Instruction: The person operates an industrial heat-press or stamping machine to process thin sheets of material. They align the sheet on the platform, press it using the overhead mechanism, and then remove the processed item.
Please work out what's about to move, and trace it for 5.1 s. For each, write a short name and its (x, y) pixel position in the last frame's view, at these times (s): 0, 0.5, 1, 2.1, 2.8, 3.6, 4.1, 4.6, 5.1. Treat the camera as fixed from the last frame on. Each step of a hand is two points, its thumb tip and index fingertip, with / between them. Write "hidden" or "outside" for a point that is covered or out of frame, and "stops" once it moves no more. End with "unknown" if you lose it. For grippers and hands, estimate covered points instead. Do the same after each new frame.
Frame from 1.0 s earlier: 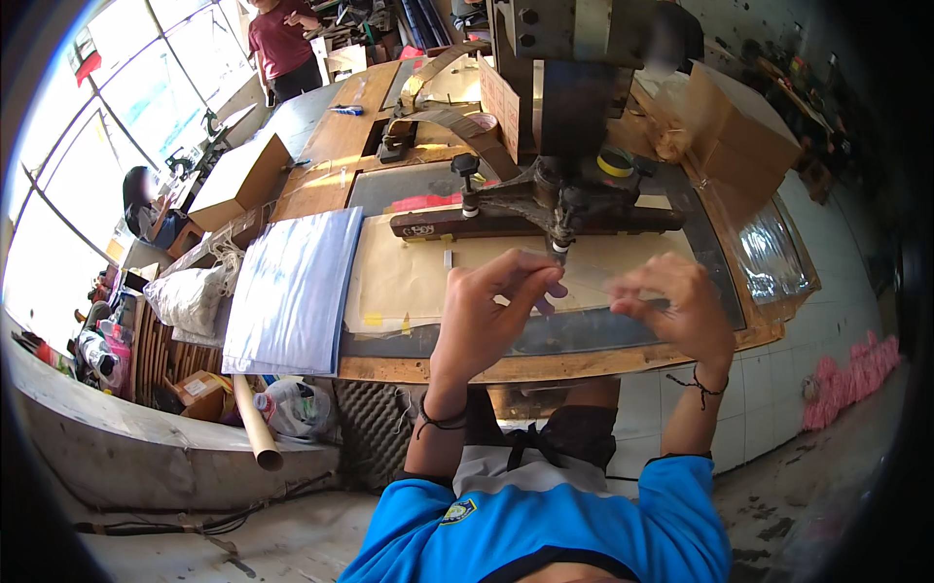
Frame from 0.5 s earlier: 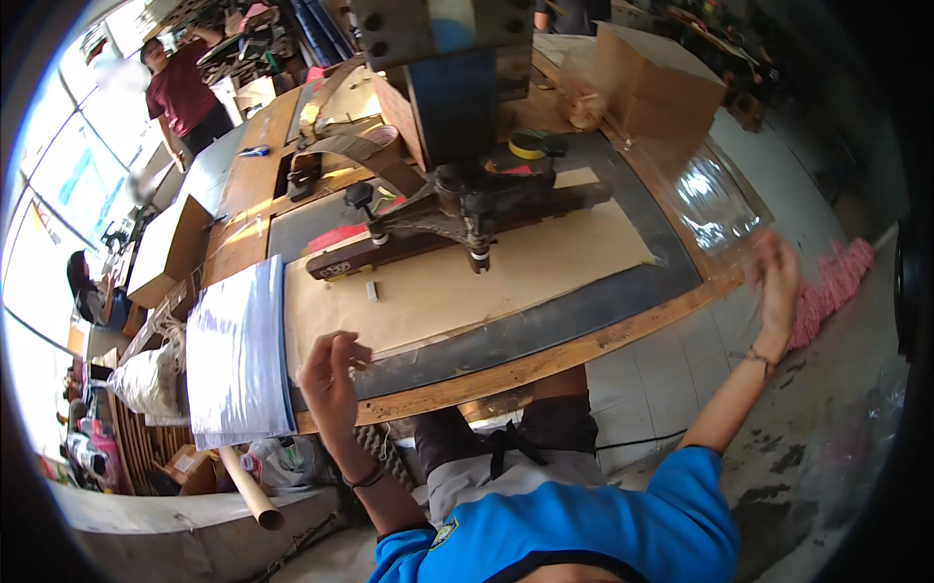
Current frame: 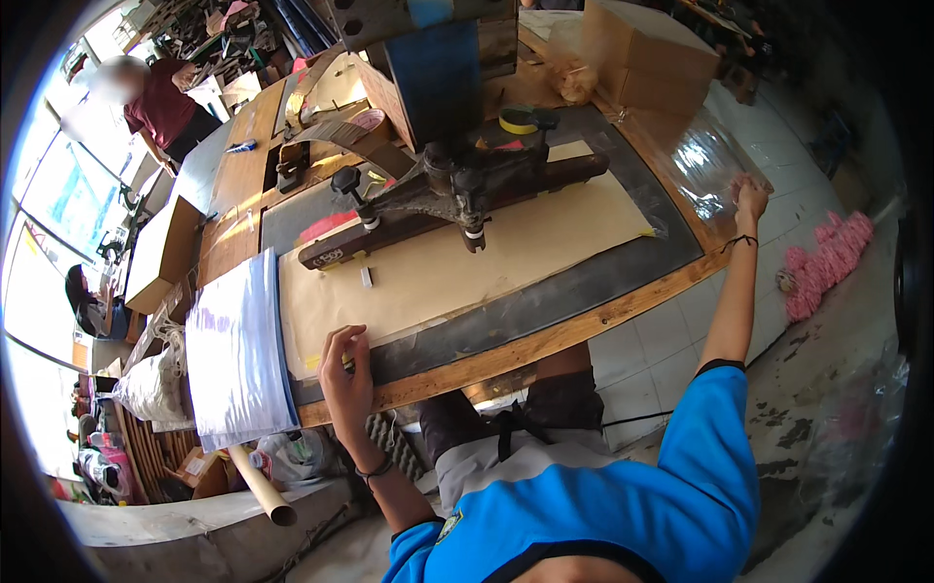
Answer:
clear plastic sheet: (236, 351) (236, 351) (236, 351) (224, 363) (234, 354) (185, 414) (512, 358) (497, 352) (488, 346)
left hand: (361, 338)/(358, 331) (364, 340)/(361, 332) (276, 355)/(242, 347) (277, 264)/(264, 248) (261, 252)/(261, 246) (220, 395)/(190, 392) (483, 337)/(465, 297) (482, 349)/(450, 305) (462, 310)/(430, 262)
right hand: (741, 173)/(739, 170) (724, 182)/(739, 187) (712, 183)/(737, 187) (589, 249)/(582, 244) (600, 244)/(594, 239) (590, 293)/(577, 248) (567, 282)/(577, 245) (520, 319)/(506, 277) (517, 265)/(509, 228)

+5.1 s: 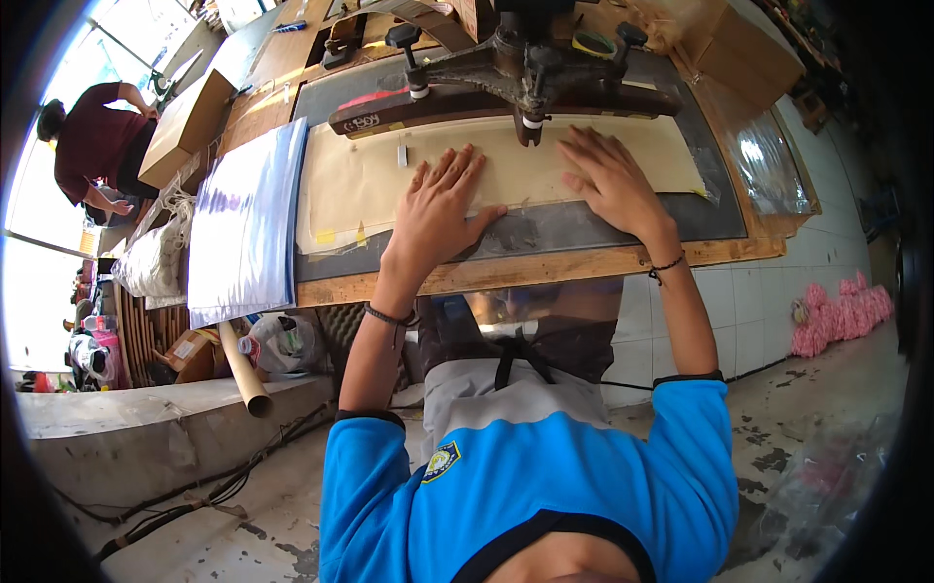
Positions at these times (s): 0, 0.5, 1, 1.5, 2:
clear plastic sheet: (518, 255) (520, 228) (515, 213) (517, 211) (524, 207)
left hand: (500, 210)/(478, 154) (482, 181)/(449, 135) (465, 162)/(430, 126) (460, 150)/(428, 117) (431, 190)/(406, 153)
right hand: (567, 181)/(567, 143) (563, 161)/(564, 127) (559, 149)/(561, 118) (566, 142)/(573, 113) (601, 159)/(603, 134)

